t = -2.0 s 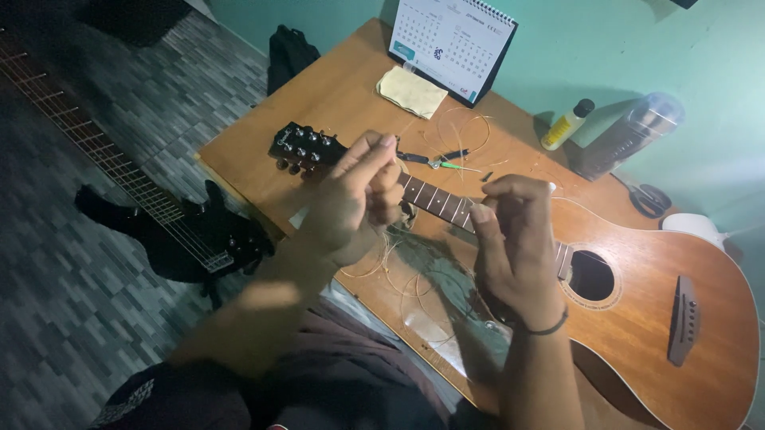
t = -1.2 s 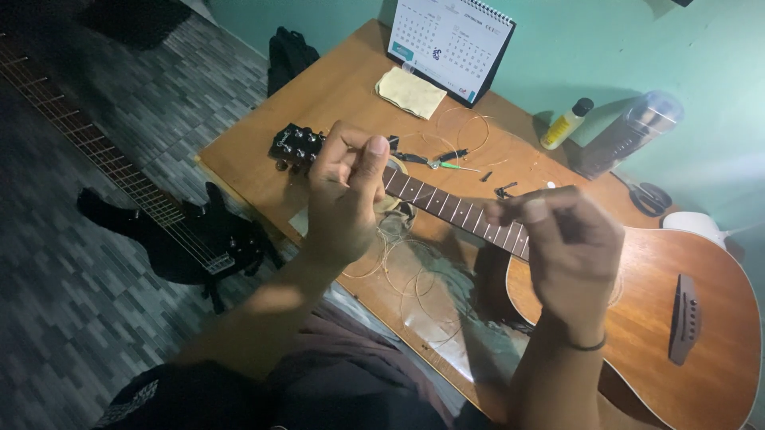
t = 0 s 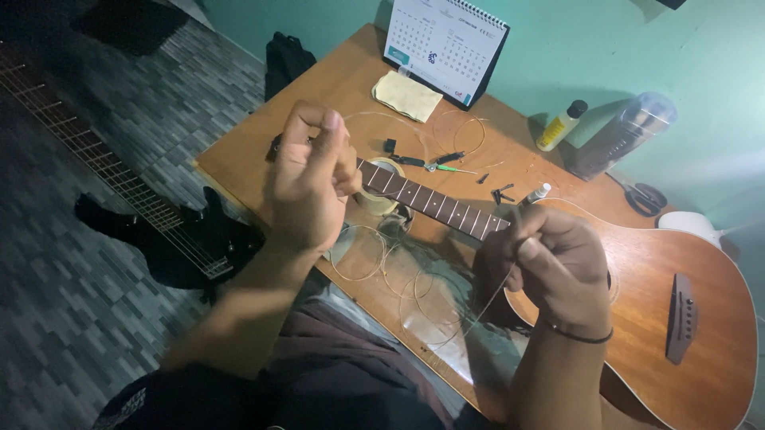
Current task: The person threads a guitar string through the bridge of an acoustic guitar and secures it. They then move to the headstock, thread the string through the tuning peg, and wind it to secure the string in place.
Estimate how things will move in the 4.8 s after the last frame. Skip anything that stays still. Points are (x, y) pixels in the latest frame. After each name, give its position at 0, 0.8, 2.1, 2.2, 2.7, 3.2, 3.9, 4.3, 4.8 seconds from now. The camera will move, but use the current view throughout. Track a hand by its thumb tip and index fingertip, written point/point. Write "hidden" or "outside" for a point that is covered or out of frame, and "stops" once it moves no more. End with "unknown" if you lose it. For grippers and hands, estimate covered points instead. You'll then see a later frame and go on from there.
coiled thin guitar string: (418, 137) (451, 155) (431, 126) (439, 126) (473, 112) (443, 92) (475, 107) (485, 110) (459, 144)
left hand: (329, 118)/(337, 130) (376, 151)/(386, 160) (358, 149)/(366, 152) (366, 153)/(372, 158) (410, 172)/(411, 179) (374, 148)/(376, 158) (428, 198)/(422, 207) (419, 188)/(413, 199) (411, 161)/(395, 157)
right hand: (520, 244)/(511, 249) (531, 209)/(531, 213) (510, 215)/(499, 214) (481, 207)/(486, 208) (488, 197)/(476, 199) (513, 217)/(499, 226) (497, 201)/(499, 201) (496, 218)/(488, 203) (513, 196)/(508, 201)

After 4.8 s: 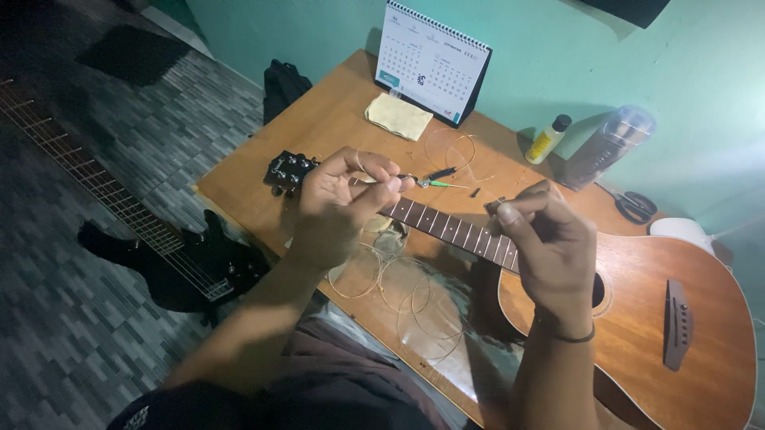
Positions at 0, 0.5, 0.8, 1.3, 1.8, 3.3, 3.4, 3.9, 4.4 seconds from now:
coiled thin guitar string: (442, 161) (451, 139) (437, 142) (435, 193) (449, 212) (467, 207) (465, 205) (442, 205) (427, 215)
left hand: (397, 179)/(382, 176) (419, 219)/(397, 206) (425, 230)/(394, 216) (420, 231)/(384, 206) (420, 252)/(385, 219) (444, 234)/(402, 220) (453, 237)/(407, 222) (437, 214)/(378, 197) (429, 207)/(371, 197)
right hand: (497, 209)/(493, 214) (526, 201)/(516, 204) (476, 203)/(481, 217) (469, 232)/(480, 207) (512, 218)/(491, 229) (472, 222)/(503, 212) (457, 223)/(473, 181) (421, 240)/(430, 192) (424, 238)/(430, 215)

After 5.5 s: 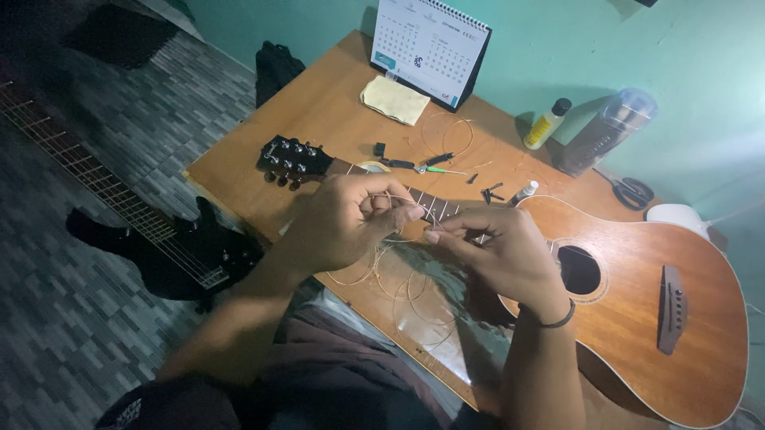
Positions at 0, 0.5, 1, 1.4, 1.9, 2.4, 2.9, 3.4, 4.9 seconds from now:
coiled thin guitar string: (412, 219) (418, 210) (424, 206) (422, 207) (424, 208) (423, 215) (419, 215) (418, 221) (387, 297)
left hand: (415, 209)/(415, 213) (407, 189)/(417, 187) (396, 177)/(403, 189) (422, 201)/(418, 209) (419, 197)/(413, 235) (408, 196)/(409, 226) (394, 182)/(415, 215) (393, 179)/(412, 212) (299, 149)/(303, 140)
right hand: (428, 234)/(427, 230) (436, 249)/(435, 240) (432, 208)/(433, 206) (435, 201)/(455, 207) (424, 213)/(455, 191) (441, 213)/(444, 202) (429, 222)/(434, 214) (433, 216)/(458, 205) (436, 235)/(452, 205)

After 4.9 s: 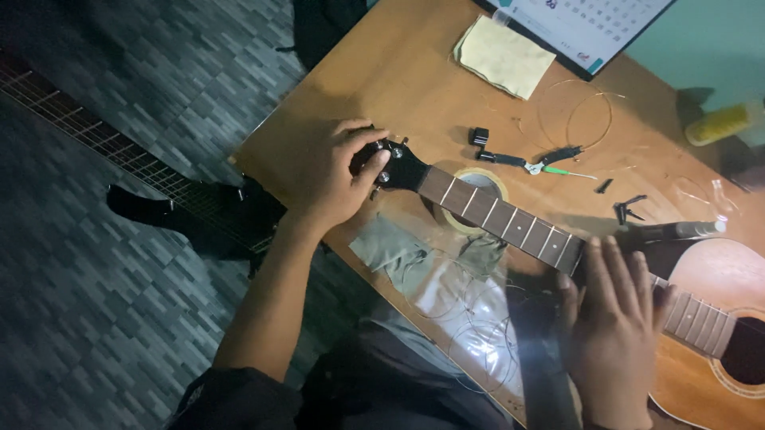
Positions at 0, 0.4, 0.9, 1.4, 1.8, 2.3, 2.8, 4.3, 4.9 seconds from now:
metal tuning peg: (404, 141) (404, 141) (404, 137) (404, 139) (405, 140) (402, 141) (403, 140) (399, 139) (404, 124)
thin steel guitar string: hidden hidden (468, 190) (468, 190) (468, 190) (468, 190) (468, 190) (455, 181) (414, 140)
left hand: (384, 153)/(385, 133) (377, 133)/(392, 135) (415, 140)/(401, 148) (402, 139)/(389, 128) (430, 141)/(402, 149) (430, 119)/(385, 143) (423, 105)/(398, 142) (414, 107)/(394, 141) (397, 131)/(396, 129)
right hand: (564, 284)/(592, 243) (572, 260)/(583, 246) (553, 233)/(568, 234) (553, 228)/(572, 240) (552, 229)/(571, 252) (553, 229)/(568, 237) (555, 227)/(567, 237) (555, 226)/(557, 230) (426, 178)/(436, 161)

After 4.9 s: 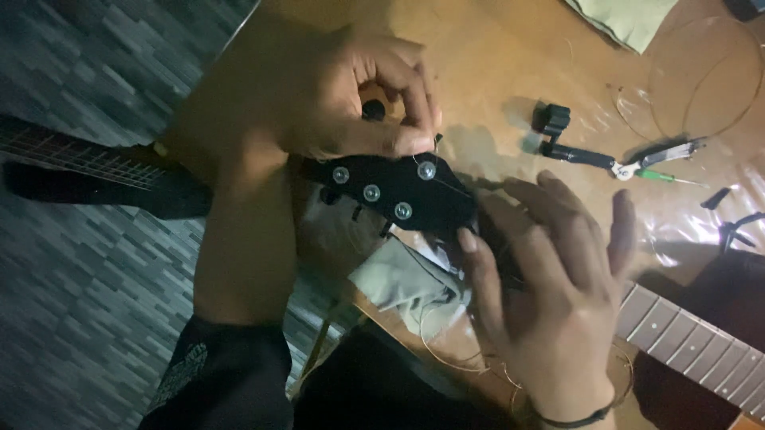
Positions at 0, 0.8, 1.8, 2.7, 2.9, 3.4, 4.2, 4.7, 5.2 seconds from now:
metal tuning peg: (438, 140) (435, 142) (435, 155) stops
thin steel guitar string: (458, 190) (462, 194) (542, 262) (534, 255) stops
left hand: (424, 154)/(420, 140) (433, 121)/(426, 137) (467, 109)/(391, 152) (463, 112)/(441, 162) (455, 115)/(439, 164) (454, 112)/(445, 162) (455, 120)/(434, 169) (454, 117)/(434, 169) (455, 112)/(442, 162)
right hand: (468, 234)/(485, 202) (473, 237)/(494, 212) (602, 286)/(608, 286) (597, 283)/(621, 277) (598, 283)/(617, 312) (600, 287)/(615, 293) (598, 291)/(621, 310) (601, 288)/(621, 285) (598, 288)/(620, 282)

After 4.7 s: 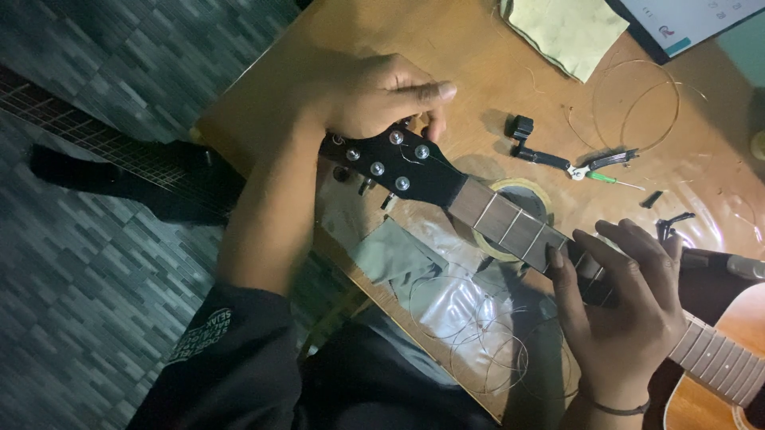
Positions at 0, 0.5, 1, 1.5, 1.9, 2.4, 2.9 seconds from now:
thin steel guitar string: (508, 203) (508, 201) (509, 200) (444, 158) (441, 155) (436, 158) (442, 162)
left hand: (450, 92)/(431, 143) (450, 93)/(437, 141) (450, 111)/(436, 139) (441, 132)/(435, 136) (437, 123)/(427, 134) (431, 135)/(418, 138) (437, 141)/(434, 140)
right hand: (563, 248)/(578, 243) (560, 248)/(577, 242) (553, 221)/(548, 214) (440, 167)/(445, 149) (438, 166)/(444, 147) (422, 169)/(433, 162) (449, 174)/(445, 176)

